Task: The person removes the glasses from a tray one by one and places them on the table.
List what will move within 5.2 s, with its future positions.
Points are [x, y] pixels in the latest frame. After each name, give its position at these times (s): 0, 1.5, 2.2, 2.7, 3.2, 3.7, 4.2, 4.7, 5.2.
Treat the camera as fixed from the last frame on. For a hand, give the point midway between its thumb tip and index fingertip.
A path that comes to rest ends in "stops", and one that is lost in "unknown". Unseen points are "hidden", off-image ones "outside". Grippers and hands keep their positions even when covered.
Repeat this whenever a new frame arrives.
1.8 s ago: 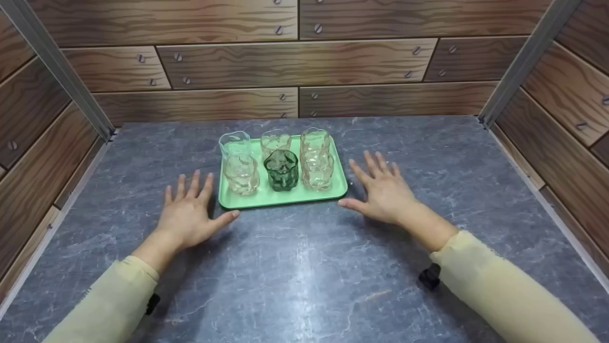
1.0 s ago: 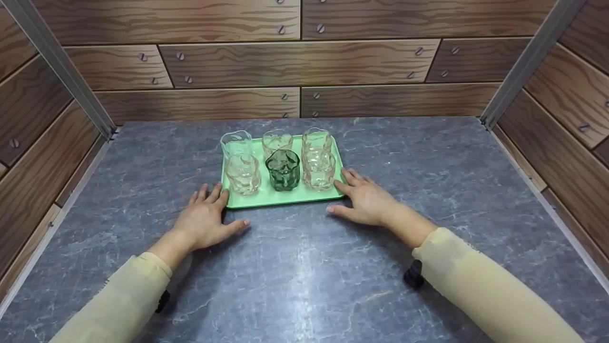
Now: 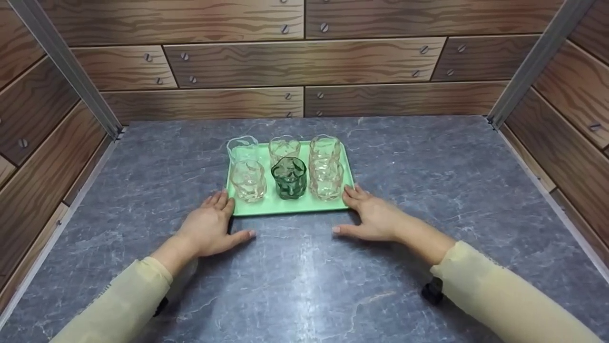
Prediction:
light green tray: [290, 179] [302, 208] stops
pale pink glass: [325, 180] [343, 212] [343, 213] [343, 212] [343, 212] [342, 215] [342, 216] [345, 220] [359, 211]
pale pink glass: [324, 151] [341, 178] stops
dark green glass: [289, 177] [301, 208] stops
pale pink glass: [285, 150] [298, 176] stops
pale pink glass: [248, 182] [257, 210] stops
clear glass: [243, 152] [253, 176] stops
left hand: [254, 217] [258, 246] [254, 229] [258, 226] [259, 225] unknown
right hand: [345, 213] [365, 255] [369, 253] [377, 222] [364, 209] [354, 213] [350, 214] [351, 218] [367, 209]

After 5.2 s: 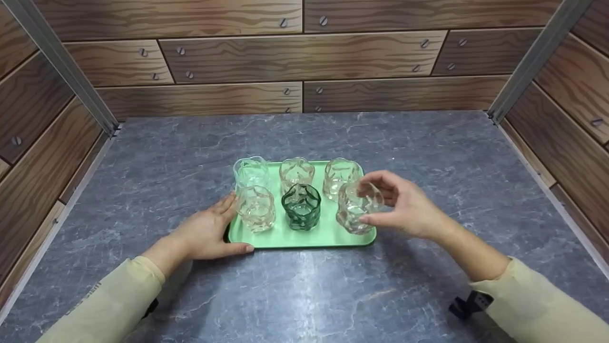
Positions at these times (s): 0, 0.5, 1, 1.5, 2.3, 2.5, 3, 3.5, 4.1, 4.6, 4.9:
pale pink glass: [359, 208] [394, 169] [400, 142] [390, 134] [379, 143] stops
right hand: [367, 206] [402, 166] [408, 138] [399, 134] [388, 139] [385, 140] [386, 142] [386, 142] [394, 136] [388, 127] [374, 146]

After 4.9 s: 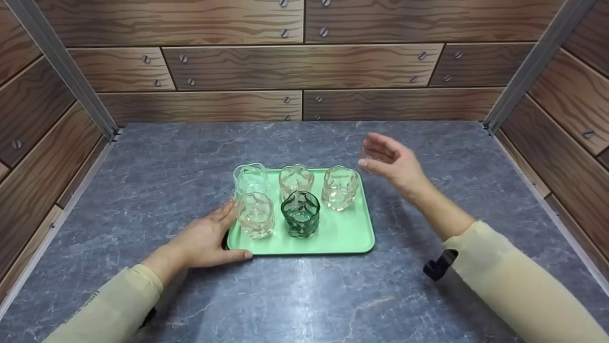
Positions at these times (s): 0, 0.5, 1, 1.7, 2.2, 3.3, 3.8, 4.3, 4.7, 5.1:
pale pink glass: [340, 188] [340, 188] [340, 188] [341, 187] [351, 180] [420, 141] [420, 147] [415, 153] [412, 155] [408, 156]
right hand: [373, 155] [354, 178] [350, 182] [349, 184] [360, 175] [425, 136] [427, 142] [425, 148] [421, 151] [420, 152]

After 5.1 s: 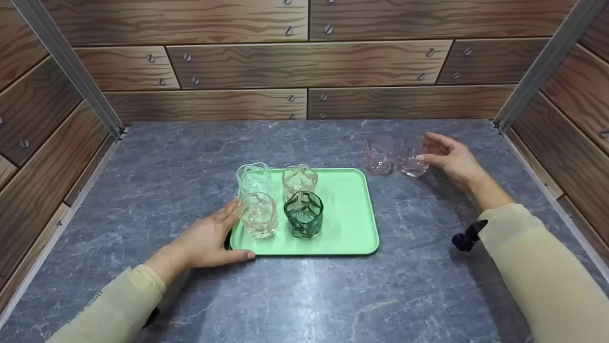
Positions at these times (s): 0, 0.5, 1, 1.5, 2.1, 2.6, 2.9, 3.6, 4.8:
right hand: [428, 151] [427, 151] [437, 138] [418, 122] [354, 161] [329, 197] [321, 206] [310, 210] [313, 209]

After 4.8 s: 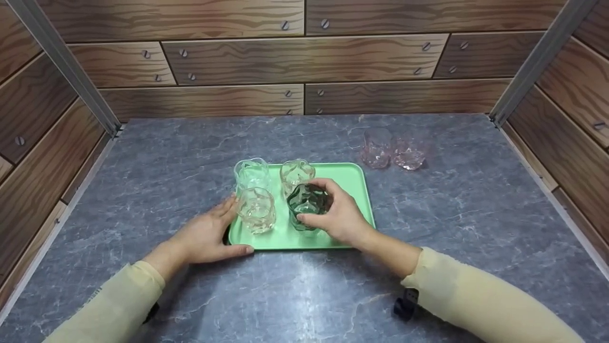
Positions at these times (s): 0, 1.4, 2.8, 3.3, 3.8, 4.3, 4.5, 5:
dark green glass: [308, 206] [382, 168] [386, 175] stops
right hand: [311, 204] [387, 165] [393, 171] [390, 172] [390, 173] [392, 171] [396, 163] [365, 151]

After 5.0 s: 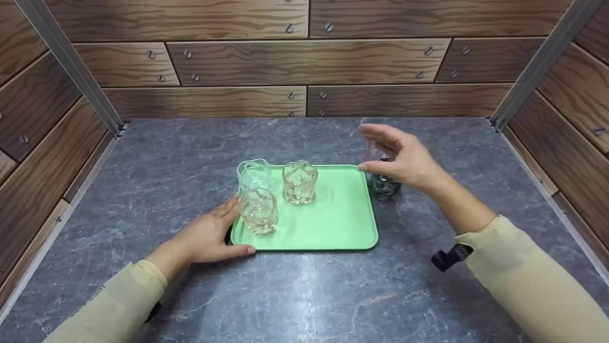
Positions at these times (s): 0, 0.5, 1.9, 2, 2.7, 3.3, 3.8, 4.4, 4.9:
pale pink glass: [300, 182] [300, 182] [300, 182] [300, 182] [313, 171] [374, 151] [426, 150] [444, 161] [438, 173]
right hand: [368, 153] [324, 162] [304, 178] [305, 178] [317, 167] [377, 148] [428, 144] [446, 155] [441, 168]

